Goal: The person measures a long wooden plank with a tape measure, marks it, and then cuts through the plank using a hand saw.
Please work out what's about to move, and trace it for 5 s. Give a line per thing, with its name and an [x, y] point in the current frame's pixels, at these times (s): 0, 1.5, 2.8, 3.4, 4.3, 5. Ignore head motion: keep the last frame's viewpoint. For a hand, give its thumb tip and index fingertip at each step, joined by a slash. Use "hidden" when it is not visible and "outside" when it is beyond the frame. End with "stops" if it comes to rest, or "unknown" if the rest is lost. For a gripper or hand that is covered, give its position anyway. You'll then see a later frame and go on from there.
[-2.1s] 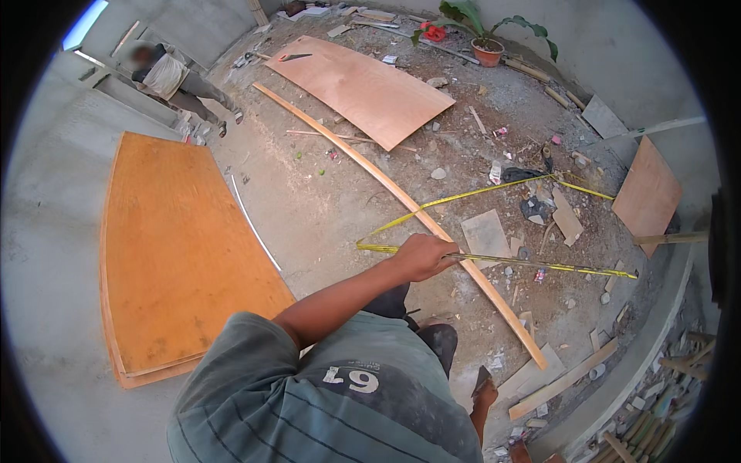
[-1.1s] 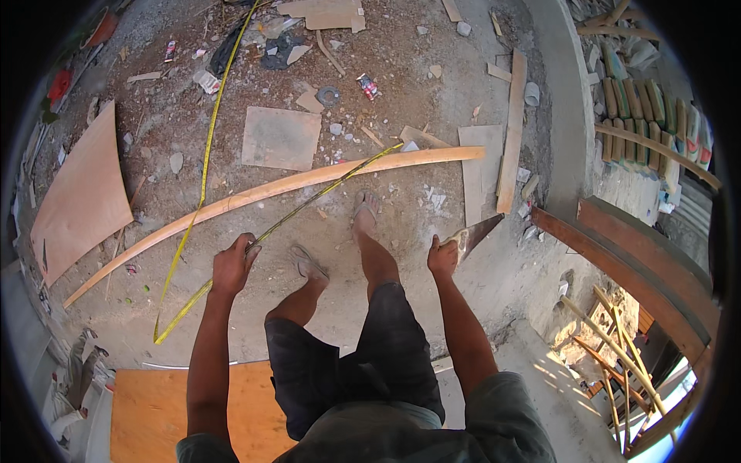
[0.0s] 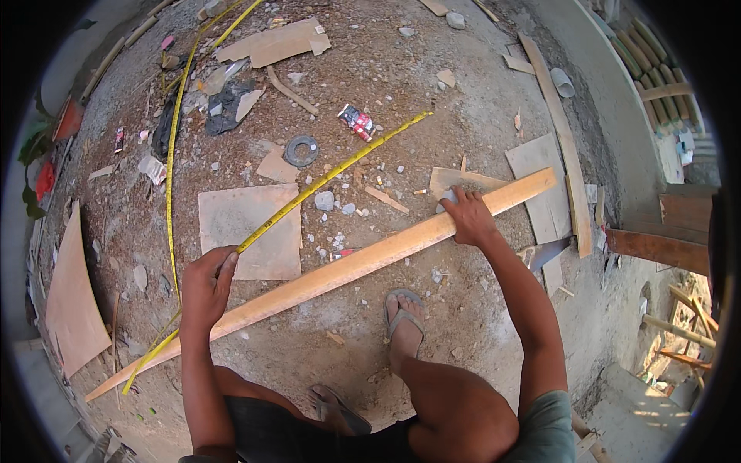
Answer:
yellow tape measure: [243, 247] [284, 248] [299, 257] [186, 398] [276, 230] [289, 257]
long wooden plank: [313, 285] [313, 285] [302, 275] [251, 293] [220, 289] [216, 308]
small white stone block: [447, 200] [421, 206] [378, 262] [330, 272] [318, 261] [248, 239]
left hand: [231, 256]/[232, 253] [284, 259]/[279, 263] [303, 289]/[290, 262] [306, 281]/[293, 255] [285, 275]/[267, 243] [292, 297]/[276, 264]
right hand: [461, 226]/[444, 200] [389, 220]/[418, 191] [375, 274]/[390, 251] [329, 275]/[344, 247] [317, 271]/[326, 230] [298, 241]/[306, 211]

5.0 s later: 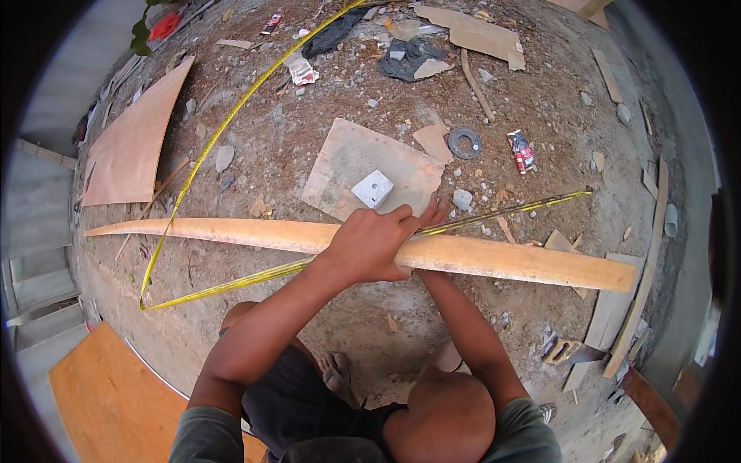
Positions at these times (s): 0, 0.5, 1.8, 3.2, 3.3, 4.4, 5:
yellow tape measure: [423, 233] [423, 231] [418, 190] [435, 217] [439, 221] [443, 220] [362, 216]
long wooden plank: [315, 237] [317, 239] [347, 199] [383, 213] [331, 214] stops
small white stone block: [372, 189] [372, 189] [421, 233] stops
square plywood scrap: [373, 176] [386, 180] [430, 231] stops
left hand: [403, 271]/[405, 231] [400, 269]/[405, 228] [403, 231]/[406, 193] [436, 230]/[425, 211] [438, 234]/[428, 217] [374, 211]/[349, 218] [340, 216]/[326, 219]
right hand: [409, 216]/[435, 195] [427, 211]/[443, 191] [485, 245]/[497, 243] [518, 233]/[519, 224] [524, 230]/[522, 220] [571, 227]/[560, 227] [542, 317]/[559, 316]

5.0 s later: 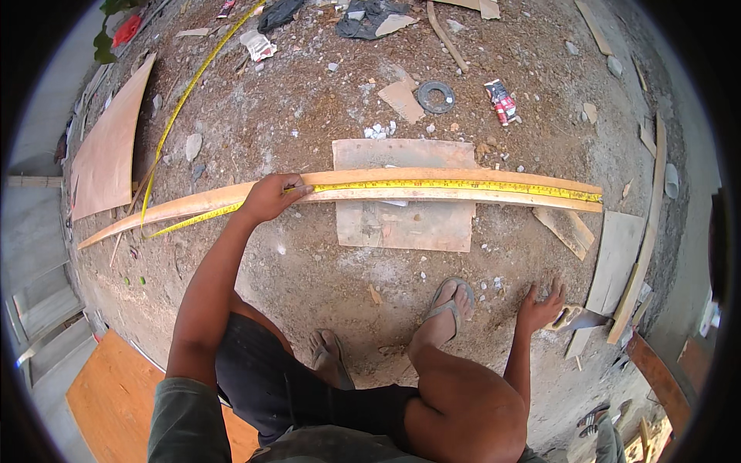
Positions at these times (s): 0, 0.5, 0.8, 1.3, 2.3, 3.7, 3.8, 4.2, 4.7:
yellow tape measure: [336, 186] [322, 186] [318, 177] [299, 196] [292, 199] [280, 202] [274, 196] [309, 185] [321, 189]
hand saw with wooden handle: [582, 318] [582, 318] [584, 321] [606, 386] [332, 281] [322, 280] [312, 273] [312, 313] [309, 309]
left hand: [311, 189]/[299, 193] [300, 193]/[286, 204] [305, 184]/[284, 195] [322, 180]/[308, 180] [332, 178]/[312, 175] [325, 180]/[305, 173] [321, 176]/[303, 170] [314, 158]/[295, 164] [326, 157]/[308, 161]
right hand: [542, 284]/[560, 283] [551, 302]/[567, 308] [554, 309]/[571, 313] [583, 423]/[597, 418] [358, 335]/[379, 319] [349, 333]/[369, 316] [343, 328]/[362, 312] [328, 310]/[349, 283] [324, 295]/[345, 269]

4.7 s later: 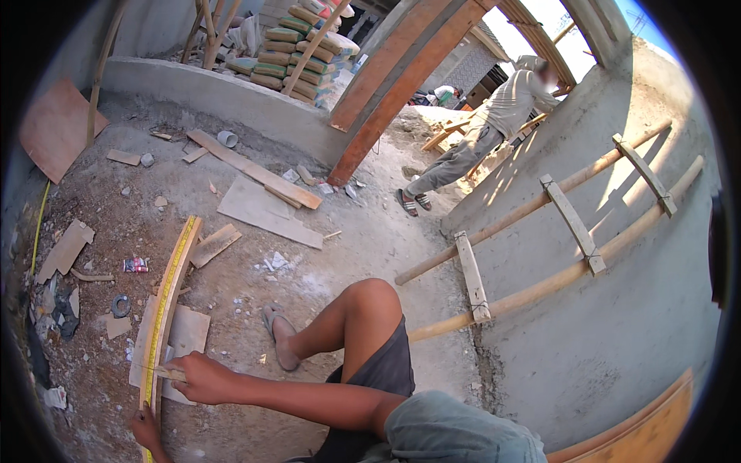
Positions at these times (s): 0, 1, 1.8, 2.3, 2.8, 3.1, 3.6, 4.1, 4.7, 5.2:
yellow tape measure: [148, 394] [218, 409] [193, 378] stops
hand saw with wooden handle: [162, 372] [160, 371] [201, 375] [205, 357] [208, 332] [206, 337] [202, 335] [204, 340] [190, 336] [201, 338]
long wooden plank: [150, 407] [150, 407] [155, 423] [147, 410] [157, 388] [162, 399] [160, 390] stops
left hand: [143, 402]/[146, 420] [208, 382]/[200, 385] [168, 396]/[145, 399] [165, 381]/[139, 385] [175, 357]/[153, 358] [176, 360]/[152, 359] [157, 328]/[155, 333] stops
right hand: [179, 384]/[169, 369] [183, 369]/[174, 354] [245, 384]/[230, 370] [253, 365]/[237, 348] [250, 340]/[239, 325] [247, 347]/[235, 332] [237, 340]/[236, 332] [242, 353]/[252, 351] [224, 345]/[233, 346] [234, 352]/[241, 348]

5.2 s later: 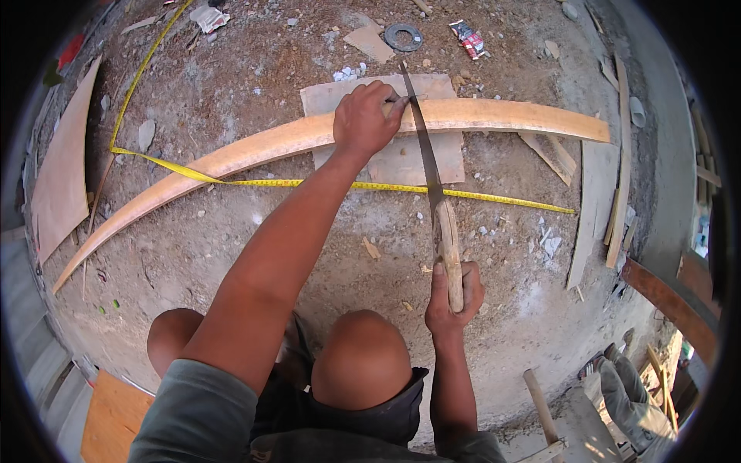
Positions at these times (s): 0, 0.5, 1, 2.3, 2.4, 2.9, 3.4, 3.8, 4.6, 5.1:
hand saw with wooden handle: [435, 190] [432, 177] [429, 151] [434, 181] [434, 154] [428, 140] [424, 130] [427, 153] [431, 203] [428, 205]
right hand: [433, 256]/[442, 268] [431, 246]/[439, 258] [428, 222]/[437, 233] [431, 245]/[439, 255] [434, 229]/[442, 240] [429, 214]/[439, 225] [425, 201]/[432, 211] [428, 220]/[437, 230] [427, 271]/[435, 280] [428, 272]/[433, 277]

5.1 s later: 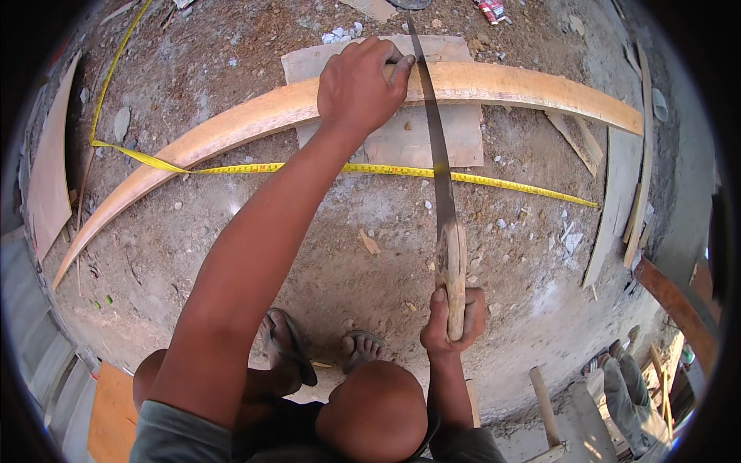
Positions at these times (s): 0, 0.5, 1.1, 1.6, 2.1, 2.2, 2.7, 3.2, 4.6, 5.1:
hand saw with wooden handle: [445, 197] [442, 197] [458, 217] [456, 214] [455, 216] [452, 191] [447, 176] [452, 199] [451, 209] [446, 168]
right hand: [440, 282]/[446, 288] [436, 277]/[446, 287] [447, 306]/[458, 313] [448, 307]/[456, 314] [444, 306]/[450, 307] [446, 284]/[454, 290] [444, 267]/[451, 274] [447, 289]/[454, 294] [442, 297]/[450, 304] [440, 253]/[450, 261]

